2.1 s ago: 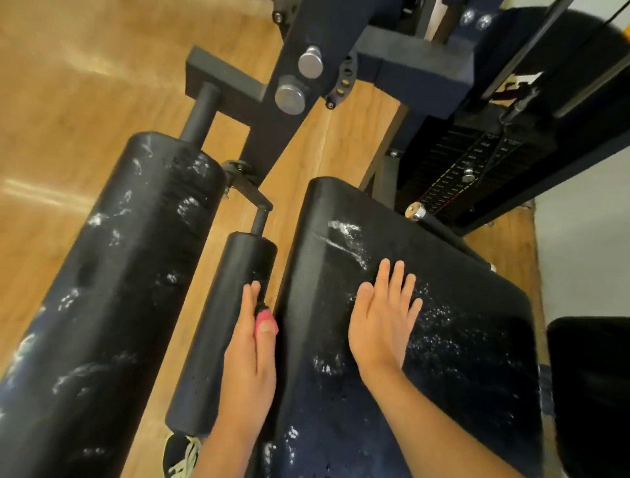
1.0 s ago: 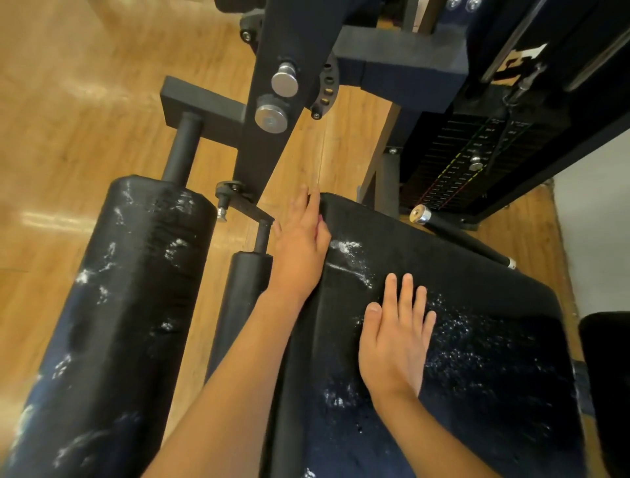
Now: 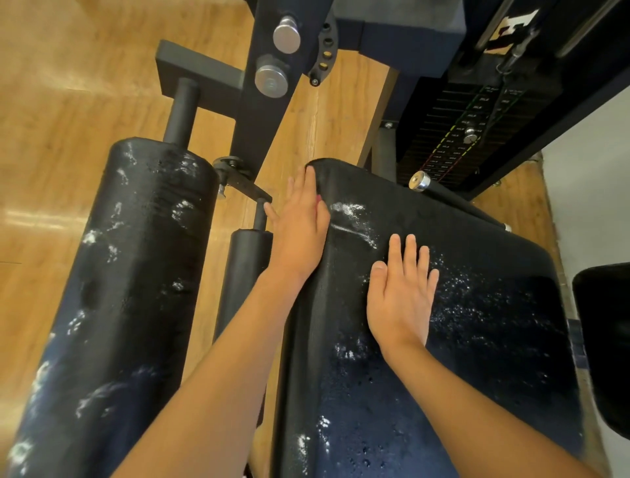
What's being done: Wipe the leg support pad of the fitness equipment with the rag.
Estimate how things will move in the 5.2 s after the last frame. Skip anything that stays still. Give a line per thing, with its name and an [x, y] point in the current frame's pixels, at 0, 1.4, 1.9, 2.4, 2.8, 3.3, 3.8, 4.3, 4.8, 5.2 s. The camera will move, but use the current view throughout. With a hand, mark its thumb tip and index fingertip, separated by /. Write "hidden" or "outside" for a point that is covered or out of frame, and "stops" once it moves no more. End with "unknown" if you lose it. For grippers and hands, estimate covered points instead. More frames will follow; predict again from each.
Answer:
pink rag: hidden hidden hidden hidden hidden [307, 292] [313, 313] [316, 361] [309, 364] [311, 341]
left hand: [316, 197]/[303, 163] [319, 216]/[307, 183] [320, 225]/[312, 189] [322, 236]/[308, 200] [313, 280]/[306, 239] [306, 291]/[293, 251] [309, 310]/[300, 267] [314, 356]/[307, 308] [308, 358]/[300, 312] [310, 338]/[304, 292]

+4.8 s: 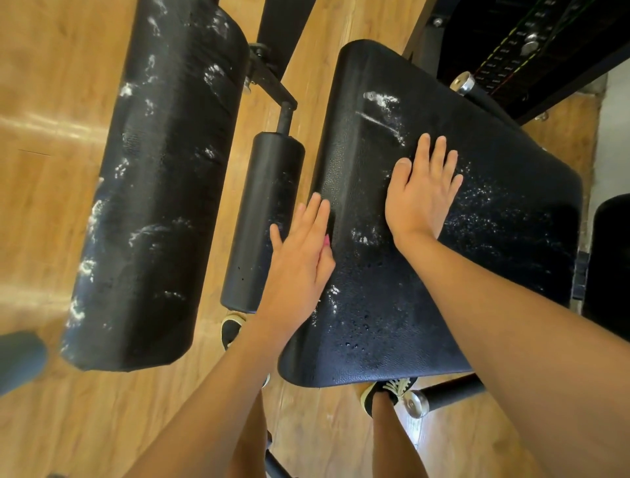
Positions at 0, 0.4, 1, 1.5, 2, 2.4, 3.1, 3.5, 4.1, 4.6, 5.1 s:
pink rag: [326, 241] [330, 223] [323, 266] [321, 251] [319, 291] [324, 291] [322, 303] [312, 345] [335, 296] [331, 189] [373, 58]
left hand: [326, 237]/[323, 195] [329, 220]/[328, 177] [323, 263]/[321, 222] [319, 252]/[311, 213] [318, 289]/[312, 249] [322, 290]/[317, 248] [320, 301]/[312, 260] [312, 344]/[305, 302] [340, 287]/[333, 247] [342, 183]/[319, 139] [383, 45]/[373, 7]
right hand: [411, 161]/[432, 136] [411, 161]/[431, 136] [390, 190]/[405, 161] [380, 265]/[383, 232] [381, 265]/[383, 231] [381, 264]/[383, 230] [381, 264]/[384, 230] [381, 264]/[383, 230] [394, 252]/[401, 220] [417, 177]/[428, 149] [417, 178]/[427, 152]

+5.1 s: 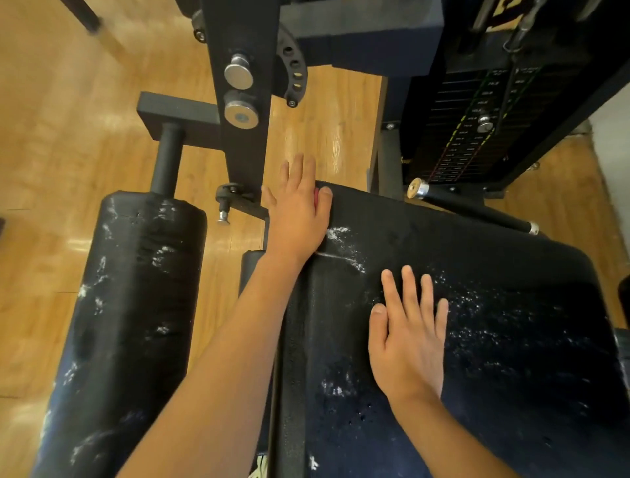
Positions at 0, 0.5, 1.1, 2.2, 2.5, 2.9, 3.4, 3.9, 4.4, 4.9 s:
left hand: [321, 186]/[306, 156] [324, 186]/[315, 159] [333, 189]/[324, 159] [332, 232]/[327, 194] [330, 262]/[323, 222] [324, 218]/[321, 179] [321, 261]/[317, 219] [324, 279]/[320, 235] [330, 259]/[318, 223] [322, 331]/[311, 286]

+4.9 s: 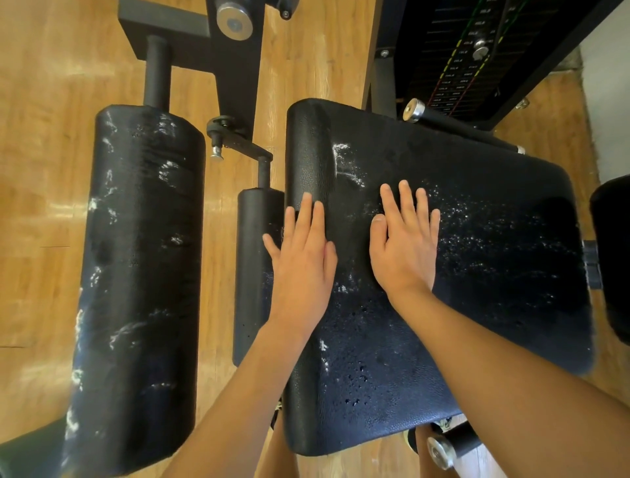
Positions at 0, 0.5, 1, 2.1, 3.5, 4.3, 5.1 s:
pink rag: hidden hidden hidden hidden hidden [325, 264] [332, 285]
left hand: [327, 238]/[315, 199] [328, 191]/[319, 154] [333, 237]/[328, 202] [332, 227]/[328, 190] [327, 262]/[320, 221] [323, 258]/[315, 219] [330, 279]/[323, 236]

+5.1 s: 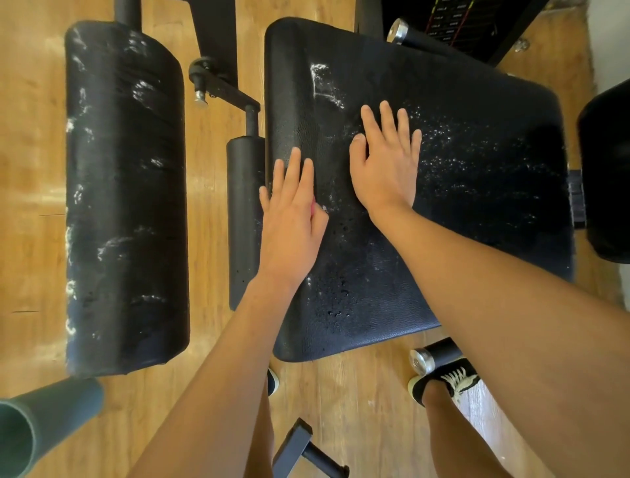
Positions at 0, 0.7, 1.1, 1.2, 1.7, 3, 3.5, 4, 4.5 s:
pink rag: [313, 206] [313, 202] [315, 232] [315, 239] [317, 278] hidden hidden [321, 244] [312, 66]
left hand: [311, 199]/[302, 157] [313, 198]/[307, 157] [315, 256]/[312, 215] [316, 269]/[312, 229] [315, 266]/[312, 225] [329, 268]/[323, 228] [334, 317]/[326, 276] [326, 241]/[312, 200] [314, 61]/[302, 31]
right hand: [365, 134]/[371, 105] [364, 135]/[371, 107] [365, 134]/[371, 105] [365, 134]/[371, 106] [381, 225]/[381, 197] [380, 233]/[382, 199] [380, 232]/[382, 198] [384, 179]/[390, 150] [383, 157]/[389, 133]

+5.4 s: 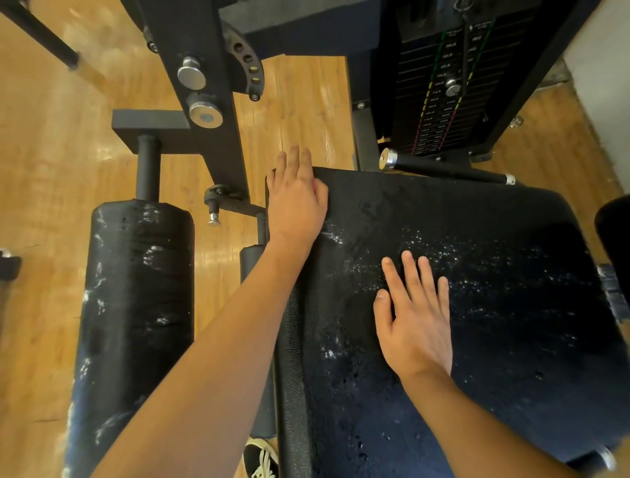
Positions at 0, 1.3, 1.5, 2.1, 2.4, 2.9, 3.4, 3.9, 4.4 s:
pink rag: hidden [323, 184] [322, 193] [321, 192] [322, 204] [320, 219] [325, 259] [325, 238] [330, 291]
left hand: [311, 177]/[301, 149] [321, 175]/[309, 144] [320, 186]/[307, 153] [319, 187]/[305, 156] [319, 199]/[305, 165] [317, 214]/[303, 180] [322, 251]/[307, 213] [323, 232]/[309, 196] [327, 284]/[309, 245]

